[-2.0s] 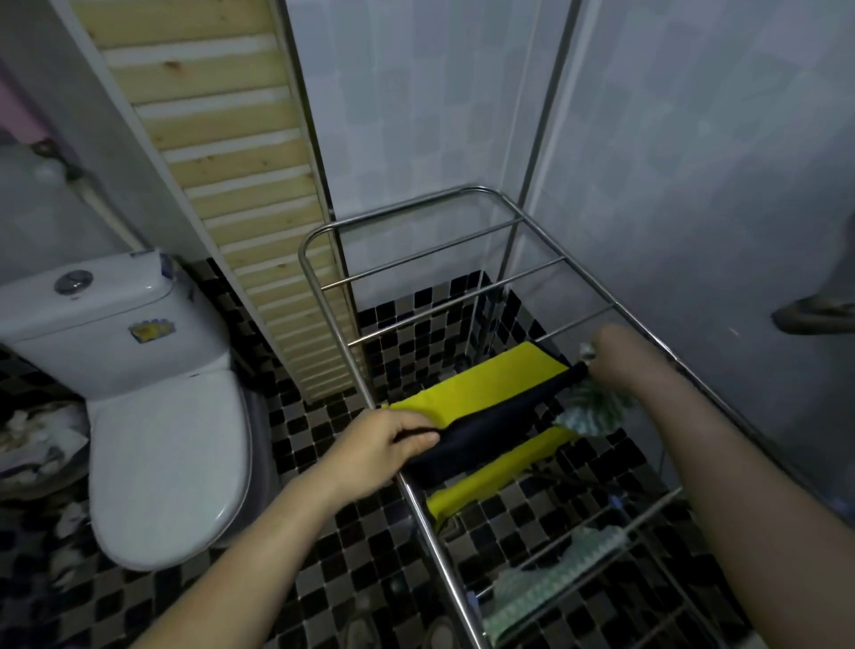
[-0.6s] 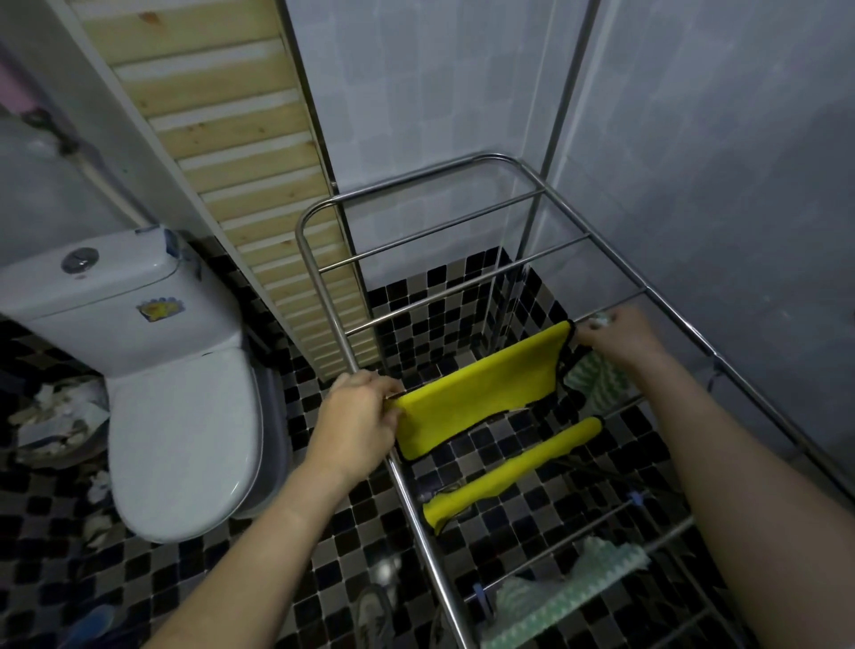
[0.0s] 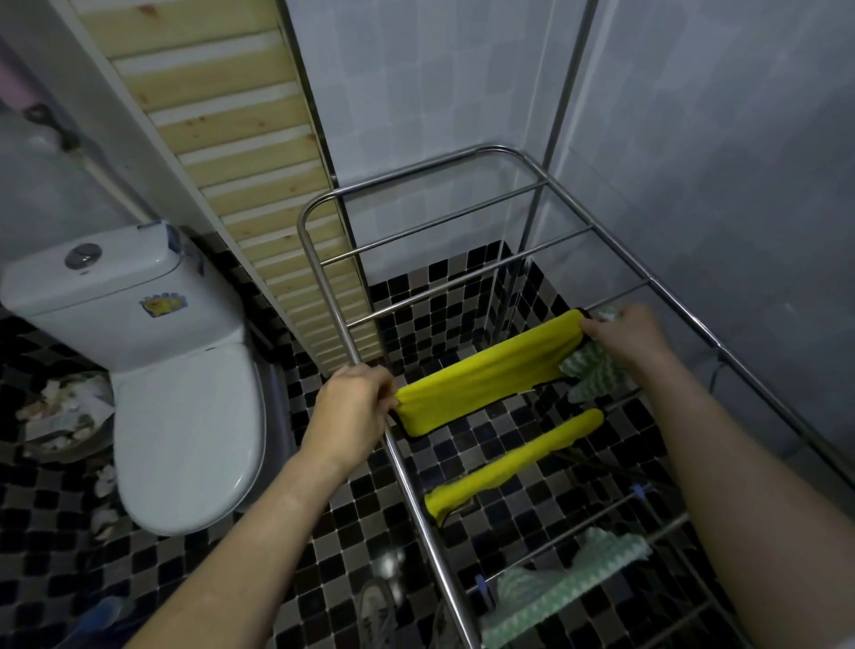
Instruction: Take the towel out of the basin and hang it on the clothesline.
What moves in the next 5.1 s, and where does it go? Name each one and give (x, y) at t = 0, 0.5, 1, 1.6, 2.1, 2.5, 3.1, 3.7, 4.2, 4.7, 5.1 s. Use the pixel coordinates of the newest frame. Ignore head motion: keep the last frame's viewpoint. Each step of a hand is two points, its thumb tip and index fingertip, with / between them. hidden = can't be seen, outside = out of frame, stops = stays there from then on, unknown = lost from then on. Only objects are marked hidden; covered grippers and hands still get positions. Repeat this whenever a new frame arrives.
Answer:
green and white striped cloth: (594, 371) (593, 370) (590, 324) (462, 370) (412, 296) (408, 293) (426, 305) (416, 318) (396, 319) stops
left hand: (395, 398)/(395, 392) (398, 397)/(400, 389) (404, 388)/(400, 382) (474, 339)/(450, 344) (352, 288)/(336, 285) (349, 271)/(344, 272) (361, 309)/(365, 309) (356, 308)/(359, 312) (332, 331)/(342, 307) (82, 471)/(111, 453) outside
right hand: (579, 322)/(593, 329) (582, 329)/(596, 343) (602, 297)/(615, 255) (469, 313)/(463, 285) (454, 238)/(452, 219) (441, 238)/(453, 213) (450, 275)/(461, 275) (446, 294)/(430, 294) (421, 290)/(405, 273) (147, 379)/(142, 373) outside

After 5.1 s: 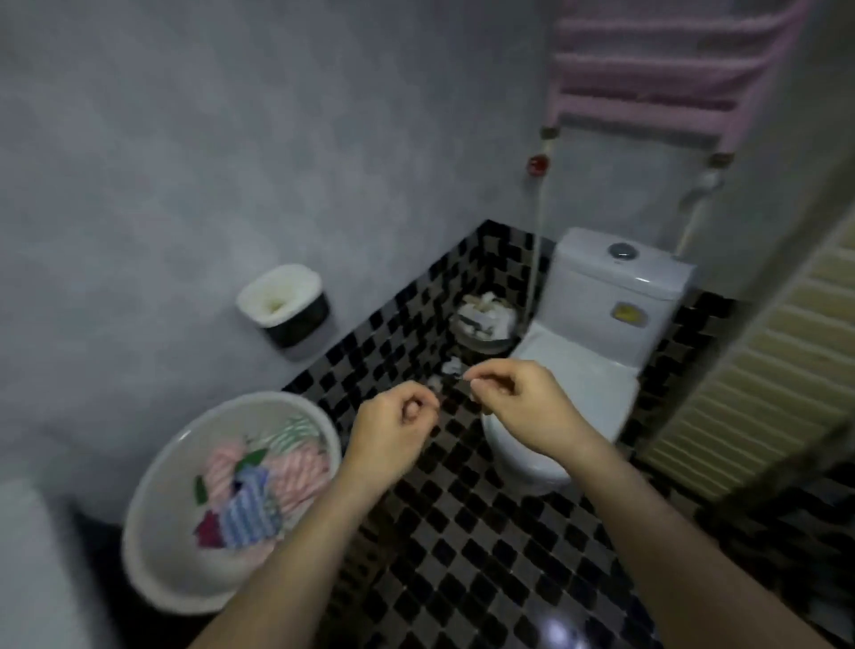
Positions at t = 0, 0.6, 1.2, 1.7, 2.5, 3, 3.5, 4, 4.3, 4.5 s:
pink and white striped cloth: hidden hidden hidden (258, 451) (198, 446) (194, 471) outside outside outside hidden
blue and white striped cloth: (248, 510) (248, 510) (208, 501) (200, 497) (184, 489) (163, 480) (215, 633) outside outside outside
green and white striped cloth: (291, 435) (291, 435) (291, 435) (297, 451) (299, 445) (332, 481) (417, 633) outside outside outside
left hand: (431, 403)/(442, 413) (210, 494)/(188, 512) (180, 504)/(176, 495) (248, 481)/(254, 481) (205, 433)/(197, 431) (202, 418)/(195, 414) (285, 605)/(298, 602) outside outside outside
right hand: (473, 380)/(460, 380) (276, 458)/(288, 445) (258, 432)/(265, 439) (267, 434)/(272, 448) (260, 426)/(251, 418) (205, 454)/(210, 446) (258, 636)/(274, 568) outside outside unknown

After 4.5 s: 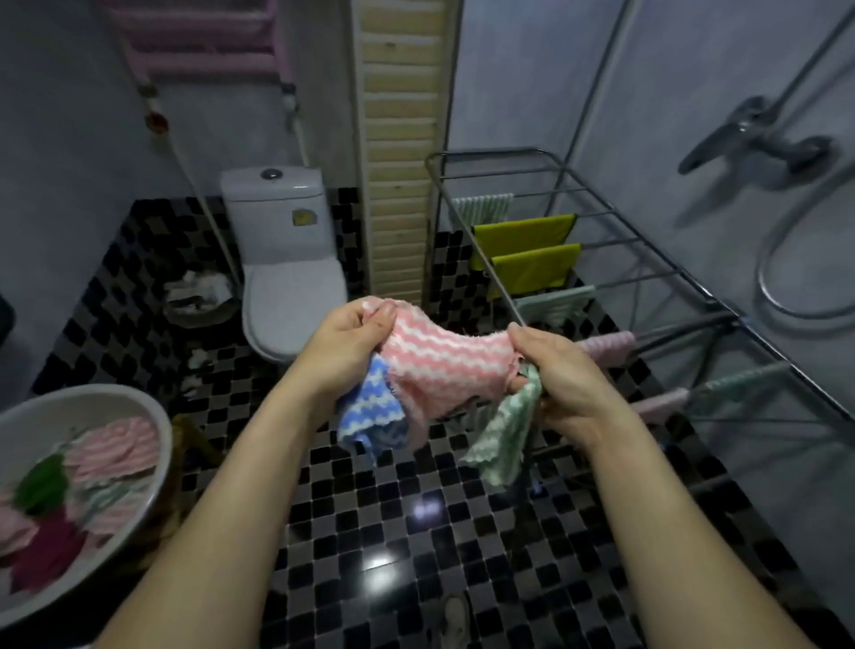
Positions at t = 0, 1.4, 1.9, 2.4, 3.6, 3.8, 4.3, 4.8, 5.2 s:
pink and white striped cloth: (441, 364) (832, 515) (789, 505) (780, 495) (772, 504) (772, 507) outside stops
blue and white striped cloth: (371, 409) (661, 570) (582, 520) hidden (578, 524) (576, 528) (755, 515) (802, 523) outside
green and white striped cloth: (506, 428) (810, 547) (760, 530) (747, 514) (733, 522) (734, 523) (754, 522) (764, 576) (815, 582)
left hand: (393, 306)/(412, 319) (708, 518)/(723, 511) (674, 495)/(661, 496) (637, 474)/(641, 476) (664, 496)/(647, 491) (665, 497)/(651, 488) (715, 474)/(736, 431) (754, 473)/(772, 458) (844, 499)/(828, 492)
right hand: (505, 325)/(493, 348) (795, 493)/(803, 503) (749, 460)/(758, 464) (759, 454)/(755, 456) (748, 455)/(736, 452) (745, 453)/(732, 451) (835, 466)/(804, 463) (830, 491)/(776, 482) (845, 494)/(821, 503)

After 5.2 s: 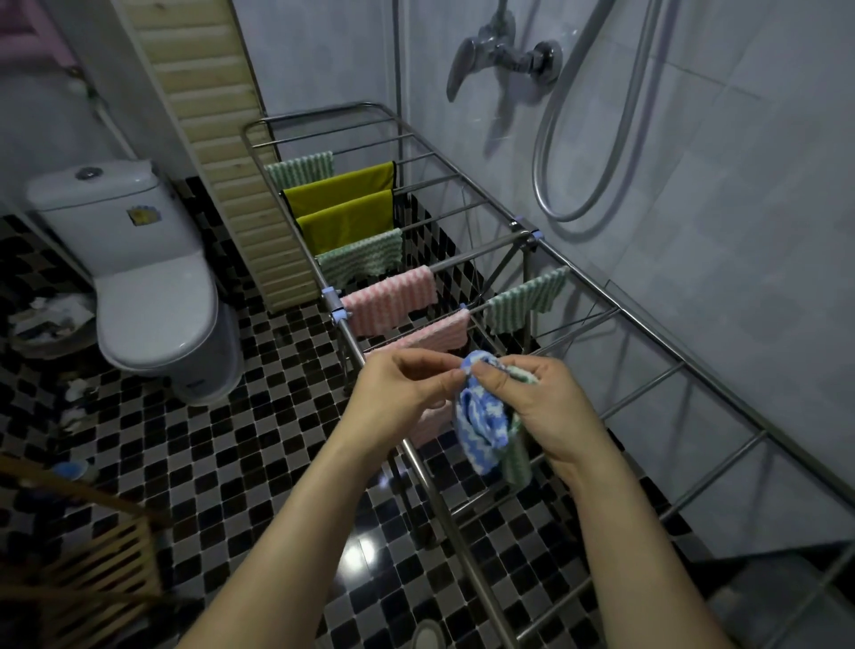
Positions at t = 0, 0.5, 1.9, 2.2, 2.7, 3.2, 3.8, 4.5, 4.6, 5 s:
blue and white striped cloth: (482, 412) (460, 432) (489, 401) (509, 437) (525, 482) (516, 487) (523, 480) (524, 475) (522, 478) (532, 480)
green and white striped cloth: (516, 452) (560, 453) (612, 436) (596, 475) (619, 527) (561, 511) (575, 498) (585, 506) (585, 508) (605, 496)
left hand: (470, 371)/(471, 368) (472, 344)/(478, 360) (456, 373)/(471, 365) (470, 446)/(479, 439) (527, 541)/(517, 554) (484, 495)/(483, 480) (485, 494)/(488, 481) (482, 499)/(476, 486) (477, 498)/(470, 489) (484, 488)/(482, 477)
right hand: (472, 366)/(467, 380) (504, 418)/(495, 370) (569, 359)/(552, 356) (579, 408)/(562, 411) (605, 472)/(582, 490) (545, 444)/(564, 441) (566, 430)/(574, 422) (573, 436)/(574, 425) (572, 439)/(573, 426) (579, 436)/(588, 419)

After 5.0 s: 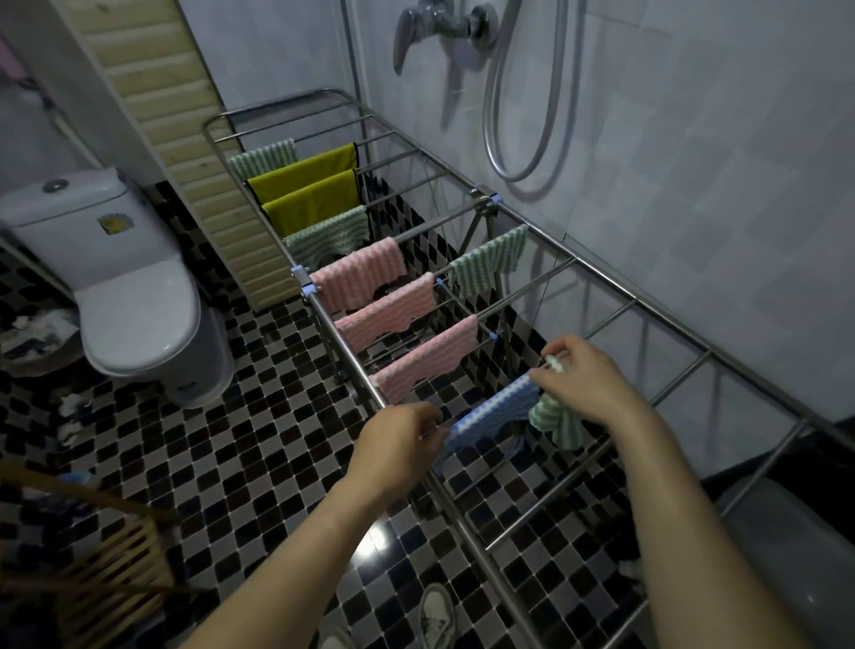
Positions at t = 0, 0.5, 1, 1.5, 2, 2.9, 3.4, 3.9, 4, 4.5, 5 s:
blue and white striped cloth: (492, 412) (484, 428) stops
green and white striped cloth: (557, 418) (425, 418) (390, 477) (529, 485) (539, 454) (576, 514) (574, 514) (558, 520) (559, 523) (559, 516) (530, 536)
left hand: (447, 423)/(447, 416) (446, 394)/(437, 399) (392, 406)/(375, 393) (486, 449)/(490, 425) (464, 421)/(473, 428) (550, 573)/(558, 569) (510, 530)/(511, 527) (511, 524)/(507, 526) (510, 528)/(509, 529) (504, 530)/(506, 536) (404, 486)/(415, 478)
right hand: (530, 367)/(539, 353) (462, 361)/(451, 344) (460, 455)/(460, 428) (527, 438)/(537, 428) (579, 409)/(589, 400) (643, 484)/(610, 469) (588, 455)/(599, 449) (586, 461)/(567, 438) (583, 461)/(565, 442) (601, 465)/(574, 450) (487, 420)/(475, 410)

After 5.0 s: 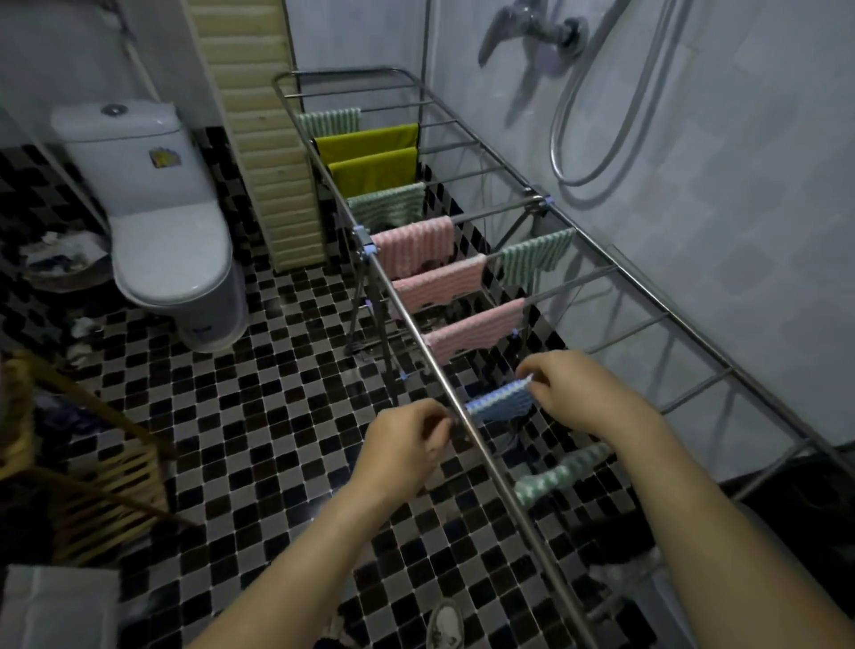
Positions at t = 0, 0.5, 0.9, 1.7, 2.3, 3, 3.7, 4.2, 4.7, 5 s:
magenta towel with black backing: hidden outside outside outside outside outside outside (161, 151) (166, 106) (138, 59)
bunch of pink and green striped cloths: hidden outside outside outside outside outside outside (211, 166) (223, 134) (202, 62)
left hand: (452, 420)/(462, 416) (159, 331)/(178, 322) outside outside outside outside outside (97, 56)/(135, 105) (135, 4)/(151, 41) (121, 21)/(121, 22)
right hand: (529, 379)/(516, 371) (220, 282)/(213, 280) (7, 270)/(7, 282) outside outside outside outside (147, 66)/(150, 123) (160, 73)/(160, 81) (145, 1)/(152, 16)

